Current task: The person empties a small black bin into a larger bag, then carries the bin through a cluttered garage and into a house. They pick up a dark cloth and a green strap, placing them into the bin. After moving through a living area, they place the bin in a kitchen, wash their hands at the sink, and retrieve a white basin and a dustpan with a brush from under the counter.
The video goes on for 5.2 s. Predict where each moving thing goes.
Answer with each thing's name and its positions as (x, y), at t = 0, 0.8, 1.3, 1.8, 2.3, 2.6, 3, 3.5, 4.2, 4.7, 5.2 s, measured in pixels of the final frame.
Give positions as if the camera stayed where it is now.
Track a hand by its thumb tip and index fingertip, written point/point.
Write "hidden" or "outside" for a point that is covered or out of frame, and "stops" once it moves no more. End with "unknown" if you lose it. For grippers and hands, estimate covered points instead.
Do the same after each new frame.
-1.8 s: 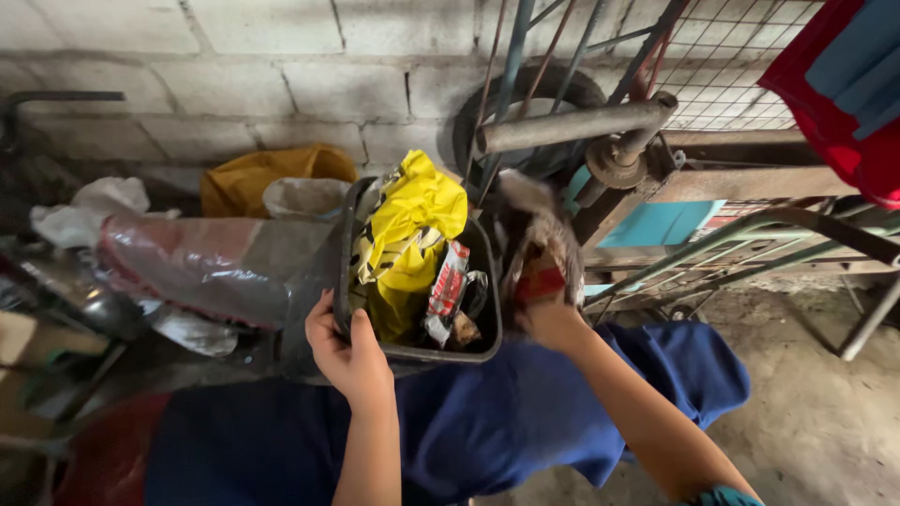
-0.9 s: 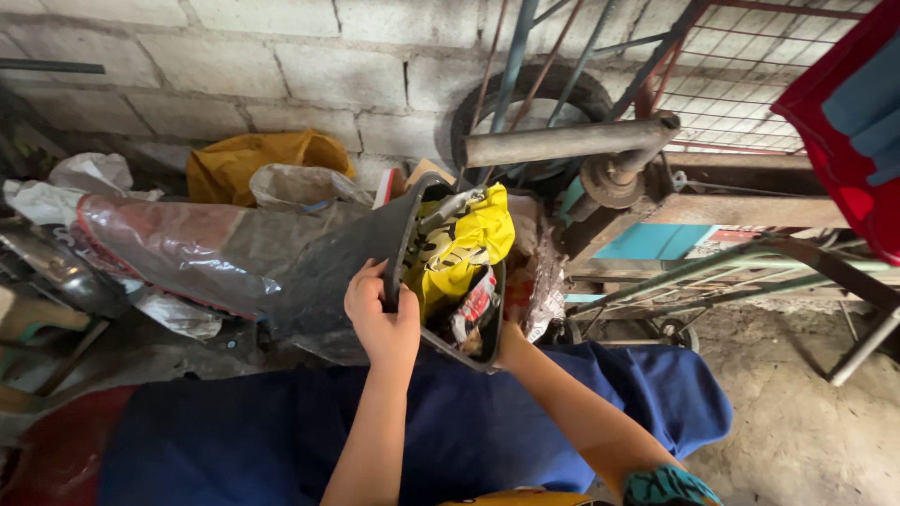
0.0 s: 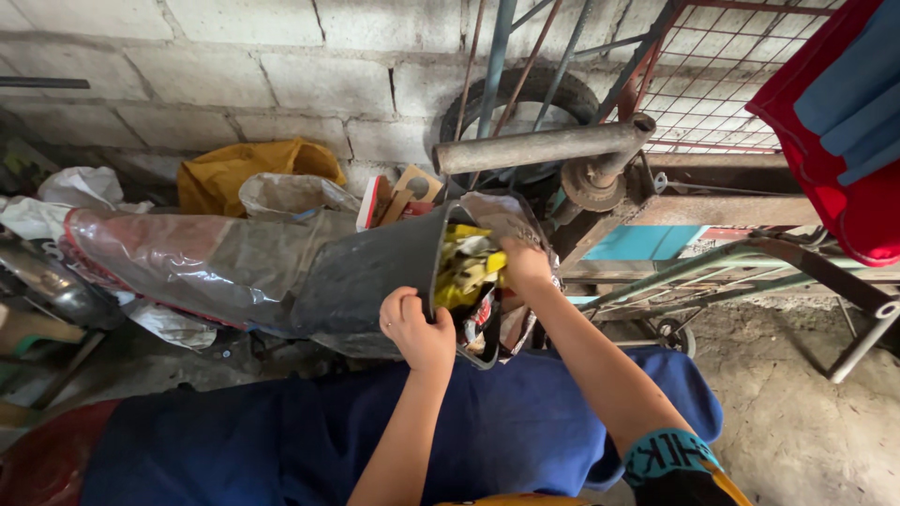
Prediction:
small black plastic bin: (387, 284) (381, 281) (372, 285) (375, 278) (378, 276) (382, 276) (385, 273) (381, 270) (399, 238) (426, 267) (410, 256)
large brown sack with white lining: (517, 267) (515, 265) (515, 265) (515, 265) (515, 265) (515, 265) (515, 265) (515, 265) (510, 289) (491, 346) (480, 353)
crumpled yellow plastic bag: (470, 264) (489, 263) (505, 241) (506, 235) (497, 204) (497, 204) (497, 204) (497, 204) (497, 204) hidden hidden
crumpled black plastic scrap: hidden hidden hidden hidden (469, 275) (483, 246) hidden hidden hidden hidden hidden
left hand: (437, 309)/(423, 300) (436, 306)/(424, 297) (433, 305)/(422, 297) (428, 303)/(420, 296) (432, 297)/(420, 288) (431, 298)/(421, 292) (432, 297)/(421, 290) (446, 282)/(425, 276) (460, 308)/(461, 316) (441, 348)/(433, 340) (428, 351)/(422, 345)
right hand: (508, 266)/(503, 248) (485, 308)/(479, 271) (520, 274)/(534, 251) (496, 294)/(491, 278) (471, 330)/(455, 314) (511, 270)/(509, 261) (485, 297)/(494, 294) (413, 269)/(416, 262) (494, 262)/(488, 237) (532, 308)/(523, 281) (530, 314)/(519, 292)

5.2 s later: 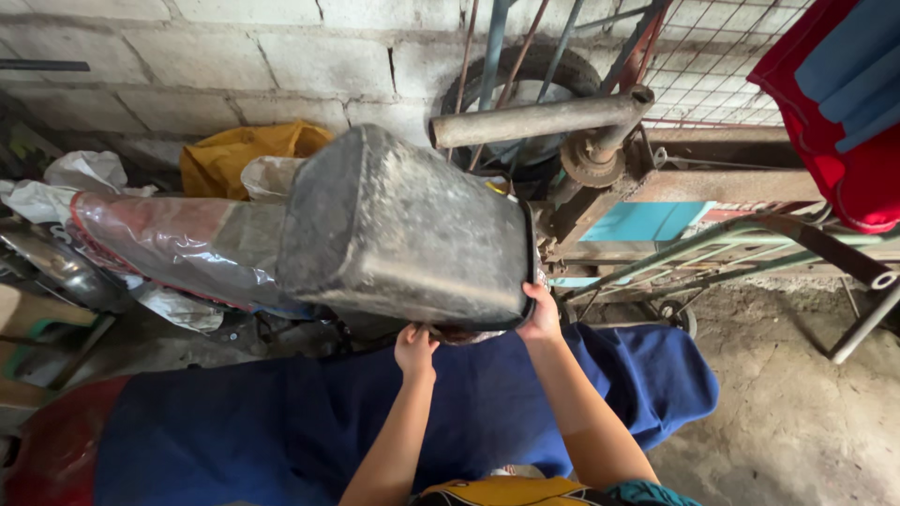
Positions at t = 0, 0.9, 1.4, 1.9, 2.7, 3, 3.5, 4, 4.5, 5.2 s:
small black plastic bin: (408, 232) (395, 235) (414, 218) (430, 203) (401, 185) (417, 196) (422, 200) (425, 203) (429, 199) (313, 280)
large brown sack with white lining: (478, 329) (478, 330) (486, 330) (470, 334) (472, 330) (477, 333) (481, 338) (477, 338) (469, 329) (519, 259)
left hand: (427, 327)/(422, 322) (426, 325)/(420, 325) (427, 318)/(417, 314) (428, 327)/(420, 325) (421, 321)/(405, 310) (425, 323)/(418, 312) (413, 294)/(401, 278) (409, 302)/(412, 301) (408, 313)/(411, 315) (418, 336)/(422, 338)
right hand: (526, 288)/(516, 267) (513, 291)/(509, 255) (538, 289)/(537, 250) (561, 295)/(548, 266) (548, 286)/(533, 256) (564, 294)/(548, 260) (569, 298)/(556, 258) (567, 303)/(554, 261) (562, 303)/(557, 266) (455, 324)/(459, 294)

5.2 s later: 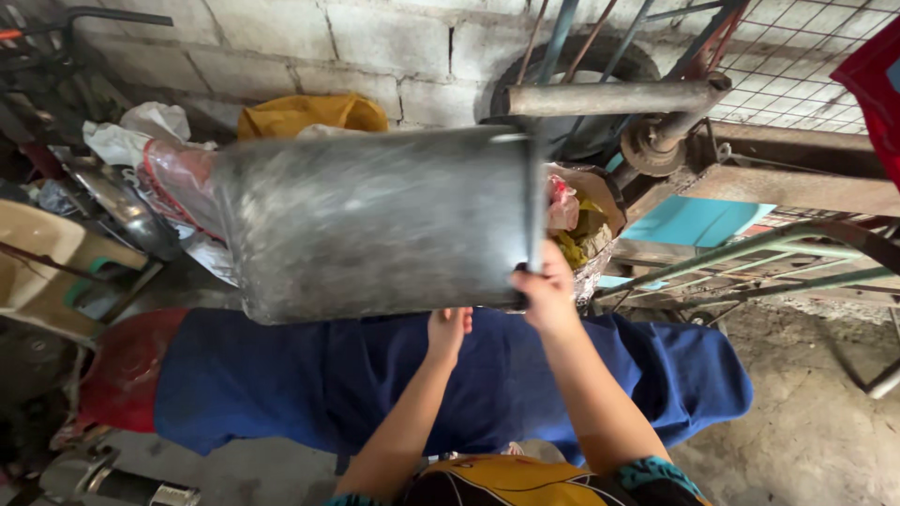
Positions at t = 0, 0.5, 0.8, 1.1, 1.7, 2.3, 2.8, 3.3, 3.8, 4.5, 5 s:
small black plastic bin: (382, 225) (373, 260) (342, 318) stops
large brown sack with white lining: (574, 232) (532, 236) (532, 236) (532, 236) (559, 228) (567, 235) (566, 240) (565, 231) (577, 237) (568, 231) (563, 232)
crumpled yellow plastic bag: (579, 236) (579, 236) (579, 236) (579, 236) (559, 245) (565, 267) (567, 263) (579, 239) (595, 233) (585, 245) (576, 241)
left hand: (462, 299)/(465, 302) (416, 366)/(416, 361) (384, 405)/(384, 404) (417, 348)/(416, 341) (477, 218)/(467, 232) (489, 239)/(482, 254) (490, 227)/(481, 243) (484, 227)/(478, 237) (489, 239)/(481, 248) (484, 216)/(480, 225) (477, 211)/(477, 223)
right hand: (514, 279)/(521, 251) (390, 356)/(380, 334) (379, 393)/(358, 373) (434, 317)/(425, 305) (678, 216)/(680, 217) (663, 265)/(668, 265) (676, 260)/(678, 258) (683, 254)/(677, 251) (696, 261)/(694, 258) (684, 250)/(680, 250) (682, 240)/(680, 238)

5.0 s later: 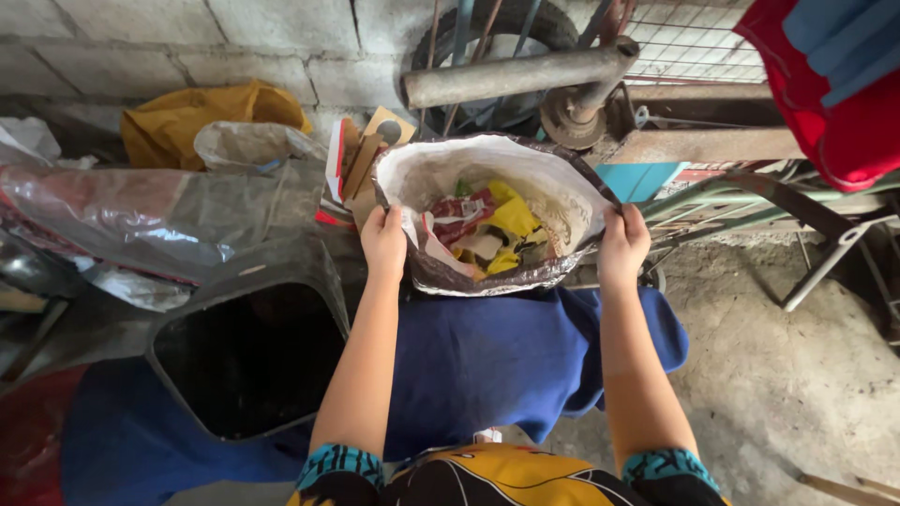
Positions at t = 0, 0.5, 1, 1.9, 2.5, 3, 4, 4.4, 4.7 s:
small black plastic bin: (253, 351) (253, 351) (253, 351) (259, 388) outside outside outside outside outside
left hand: (398, 210)/(400, 222) (317, 293)/(308, 280) (232, 411)/(220, 402) outside/(250, 484) outside outside outside outside outside
right hand: (608, 215)/(606, 213) (420, 335)/(407, 323) (380, 333)/(379, 326) (380, 330)/(358, 346) (379, 495)/outside outside outside outside outside

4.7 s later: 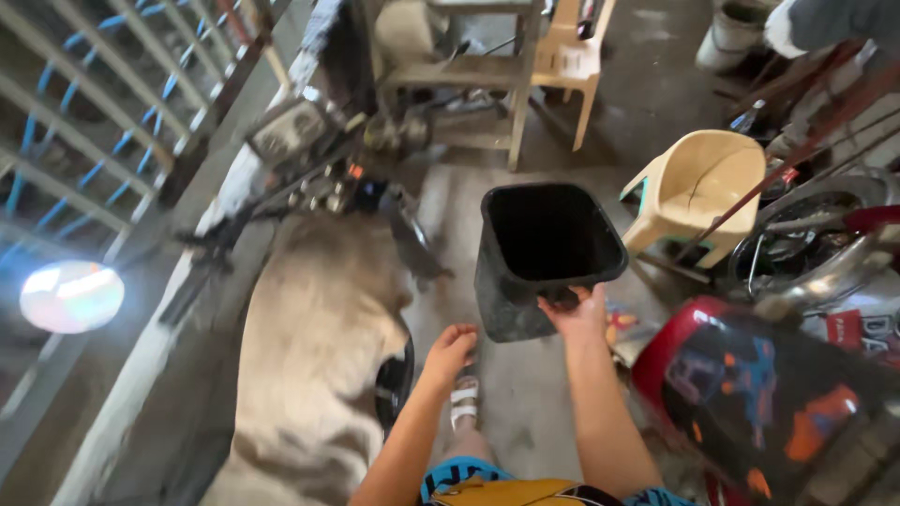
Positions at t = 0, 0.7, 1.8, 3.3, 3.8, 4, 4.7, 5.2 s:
small black plastic bin: (548, 253) (640, 124) (659, 17) outside outside outside outside outside
left hand: (471, 337)/(477, 331) (599, 93)/(593, 90) (615, 11)/(610, 14) outside outside outside outside outside
right hand: (603, 277)/(571, 279) (675, 182)/(650, 188) (689, 54)/(669, 57) outside outside outside outside outside

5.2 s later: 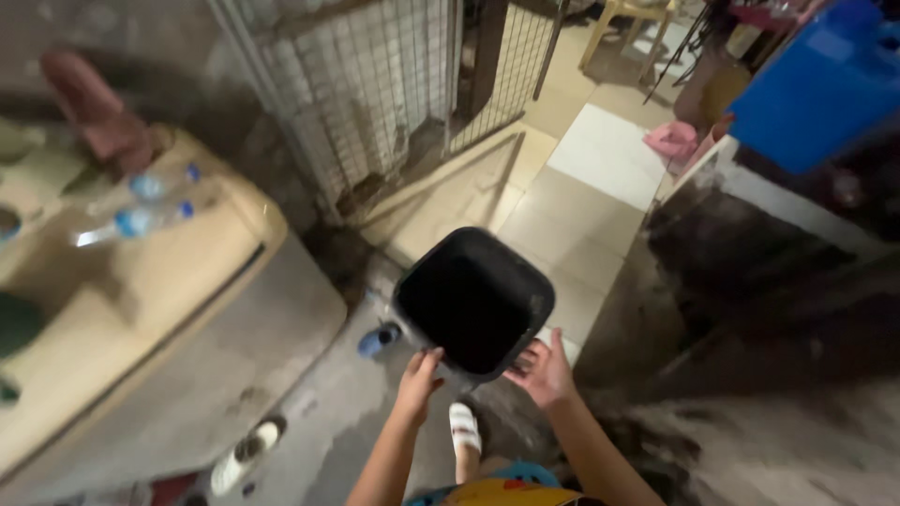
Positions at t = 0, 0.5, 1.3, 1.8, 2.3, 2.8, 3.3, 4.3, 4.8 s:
small black plastic bin: (472, 304) (431, 180) (503, 80) (539, 53) (561, 28) (591, 8) (634, 55) (704, 175) (718, 126)
left hand: (436, 353)/(435, 350) (395, 224)/(400, 227) (476, 105)/(477, 111) (516, 72)/(516, 79) (535, 32)/(532, 41) (564, 8)/(561, 15) (607, 48)/(601, 53) (684, 155)/(679, 165) (687, 114)/(685, 122)
right hand: (560, 328)/(517, 339) (505, 198)/(468, 211) (560, 99)/(533, 103) (586, 64)/(561, 72) (597, 40)/(577, 44) (618, 30)/(596, 33) (641, 77)/(625, 78) (677, 205)/(666, 186) (718, 155)/(699, 148)

